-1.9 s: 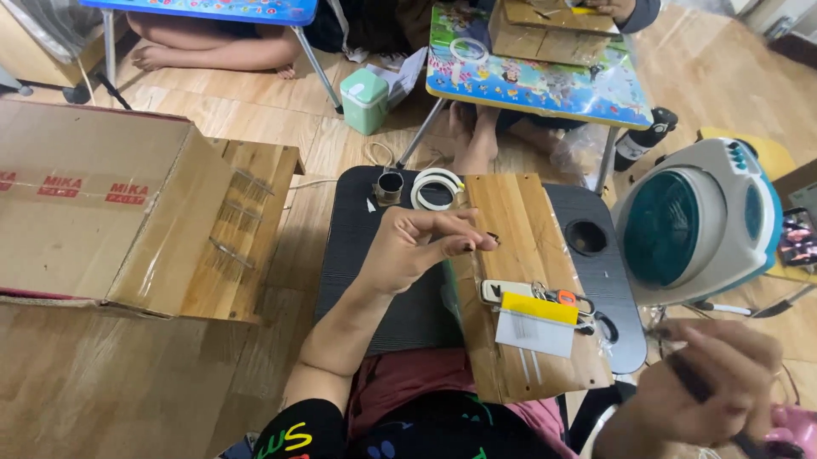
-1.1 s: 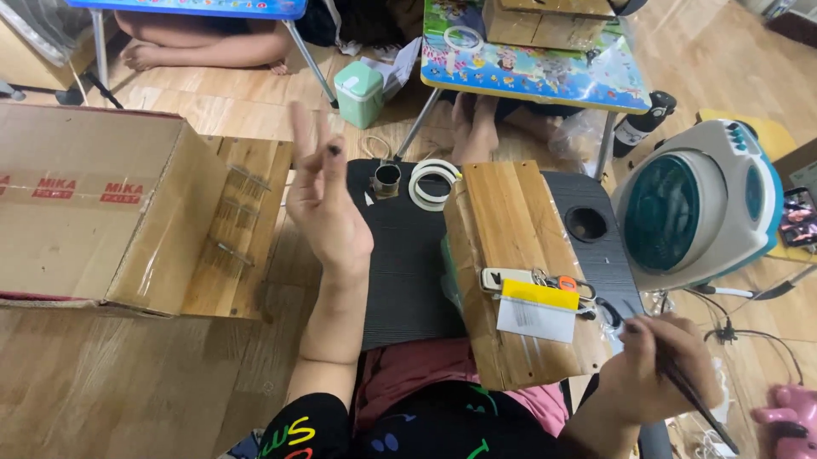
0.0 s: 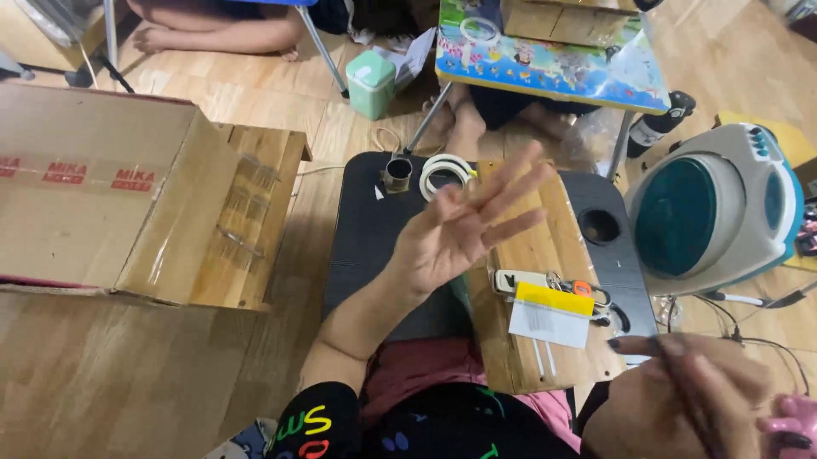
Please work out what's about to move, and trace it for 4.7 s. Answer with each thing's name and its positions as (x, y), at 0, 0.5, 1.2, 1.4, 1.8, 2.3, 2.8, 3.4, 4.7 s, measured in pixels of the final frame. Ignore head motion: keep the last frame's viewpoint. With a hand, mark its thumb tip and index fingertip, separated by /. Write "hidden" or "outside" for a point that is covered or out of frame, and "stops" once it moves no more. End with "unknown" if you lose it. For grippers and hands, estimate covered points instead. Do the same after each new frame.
black tweezers: (693, 408) (627, 370) (640, 371) (665, 378) (733, 408) (642, 370) (625, 358) (634, 363) (600, 396)
left hand: (451, 201)/(452, 204) (520, 237)/(538, 238) (567, 274)/(584, 264) (570, 280)/(584, 274) (586, 313)/(595, 307) (579, 284)/(595, 278) (586, 293)/(601, 284) (575, 279)/(591, 271) (573, 322)/(585, 313)
right hand: (682, 343)/(688, 361) (582, 324)/(606, 315) (598, 327)/(616, 325) (627, 344)/(646, 337) (701, 361)/(672, 329) (584, 311)/(591, 303) (581, 300)/(585, 295) (589, 310)/(591, 304) (590, 335)/(607, 344)

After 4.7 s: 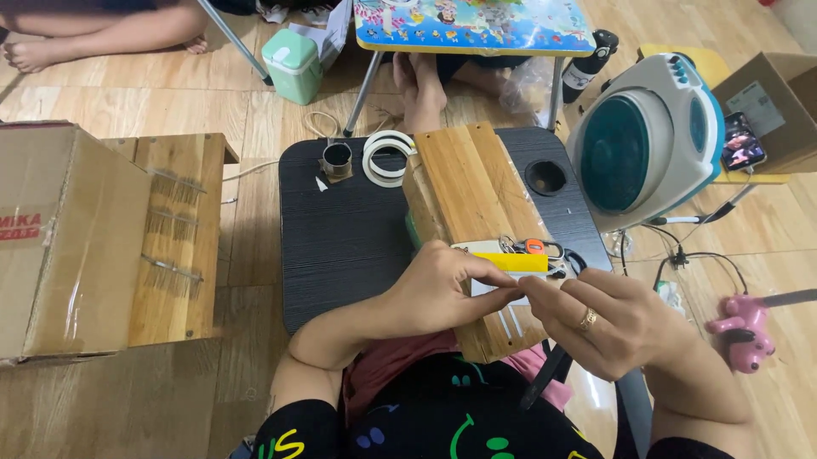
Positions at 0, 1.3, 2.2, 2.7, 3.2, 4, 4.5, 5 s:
black tweezers: (551, 366) (597, 290) (576, 353) (580, 358) (581, 355) (585, 350) (586, 353) (578, 356)
left hand: (517, 297)/(527, 285) (535, 308)/(549, 286) (523, 267)/(542, 263) (524, 269)/(540, 262) (525, 276)/(540, 267) (532, 279)/(543, 275) (529, 283)/(543, 273) (528, 275)/(545, 264)
right hand: (534, 307)/(552, 312) (511, 305)/(525, 303) (526, 276)/(544, 262) (540, 283)/(538, 273) (546, 284)/(542, 272) (543, 284)/(542, 270) (547, 284)/(543, 276) (529, 280)/(549, 269)

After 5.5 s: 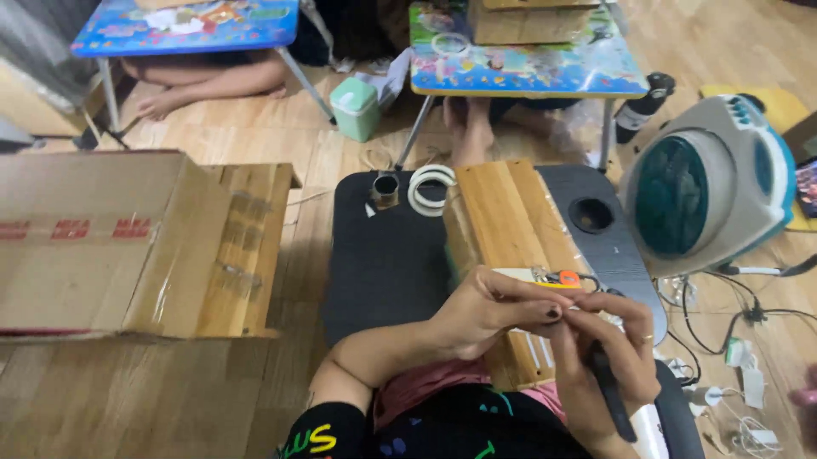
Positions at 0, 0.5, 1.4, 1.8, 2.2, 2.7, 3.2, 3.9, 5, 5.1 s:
left hand: (555, 313)/(569, 303) (554, 312)/(568, 302) (556, 315)/(576, 296) (558, 332)/(577, 301) (551, 312)/(579, 302) (551, 304)/(572, 303) (549, 306)/(571, 298) (548, 309)/(573, 300) stops
right hand: (562, 309)/(565, 317) (561, 312)/(565, 315) (565, 312)/(565, 319) (568, 316)/(568, 320) (567, 319)/(567, 322) (548, 326)/(566, 317) (553, 321)/(561, 311) (564, 324)/(566, 321) stops

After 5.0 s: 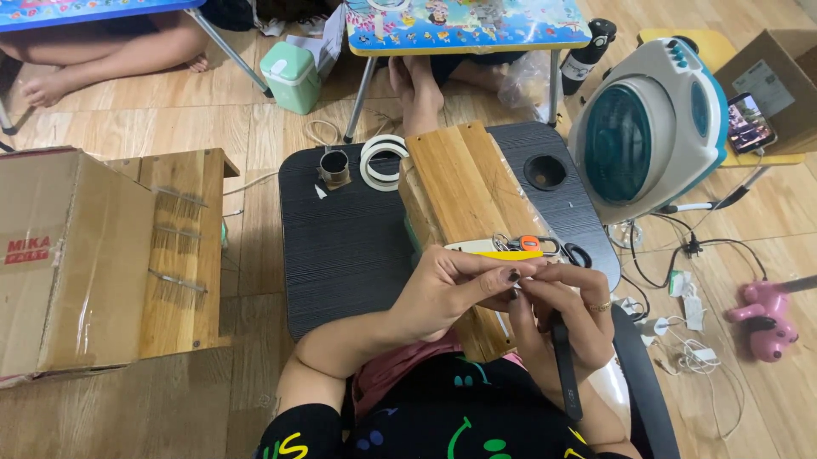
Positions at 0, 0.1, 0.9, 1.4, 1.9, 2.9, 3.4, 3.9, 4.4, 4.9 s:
black tweezers: (563, 360) (563, 357) (593, 357) (599, 354) (589, 361) (599, 305) (595, 354) (558, 372) (560, 364) (571, 249)
left hand: (510, 280)/(535, 266) (512, 280)/(536, 266) (515, 307)/(531, 285) (512, 308)/(526, 286) (515, 309)/(529, 290) (513, 303)/(524, 287) (511, 284)/(519, 270) (515, 284)/(522, 270) (497, 263)/(505, 253) (438, 225)/(442, 223)
right hand: (520, 288)/(526, 284) (523, 286)/(525, 288) (523, 304)/(519, 302) (524, 305)/(521, 302) (524, 303)/(522, 302) (521, 303)/(516, 306) (534, 303)/(538, 280) (528, 287)/(533, 284) (536, 281)/(538, 281) (527, 224)/(526, 222)

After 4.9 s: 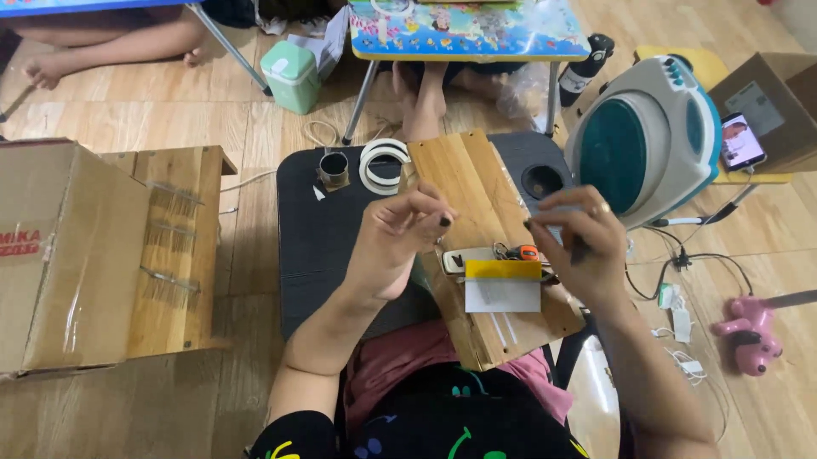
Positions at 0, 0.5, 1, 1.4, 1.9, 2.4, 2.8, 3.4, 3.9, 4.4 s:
black tweezers: (577, 247) (503, 220) (493, 229) (509, 229) (575, 348) (536, 358) stops
left hand: (452, 219)/(455, 217) (434, 224)/(436, 224) (426, 229)/(430, 229) (457, 266)/(453, 254) (492, 329)/(493, 282) (484, 321)/(494, 288) (481, 310)/(494, 290) (492, 334)/(500, 289) stops
right hand: (534, 223)/(534, 220) (472, 215)/(474, 213) (468, 230)/(475, 225) (477, 227)/(487, 224) (545, 295)/(544, 305) (519, 303)/(527, 306) stops

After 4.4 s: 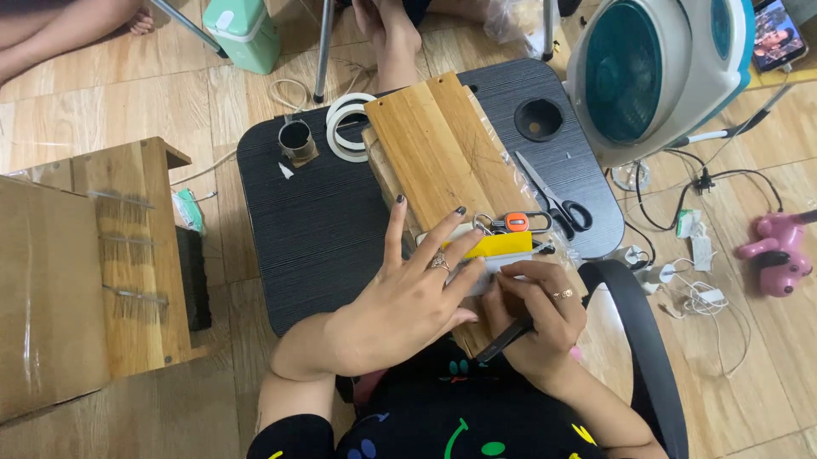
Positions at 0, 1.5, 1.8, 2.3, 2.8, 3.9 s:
black tweezers: (511, 337) (548, 360) (588, 331) (595, 150) (563, 136) (550, 150)
left hand: (472, 317)/(475, 262) (481, 321)/(495, 242) (470, 316)/(477, 240) (469, 303)/(471, 229) (470, 302)/(473, 227) (476, 295)/(474, 221)
right hand: (495, 278)/(501, 280) (527, 292)/(535, 289) (562, 268)/(573, 272) (553, 167)/(551, 160) (530, 161)/(525, 155) (527, 168)/(522, 167)

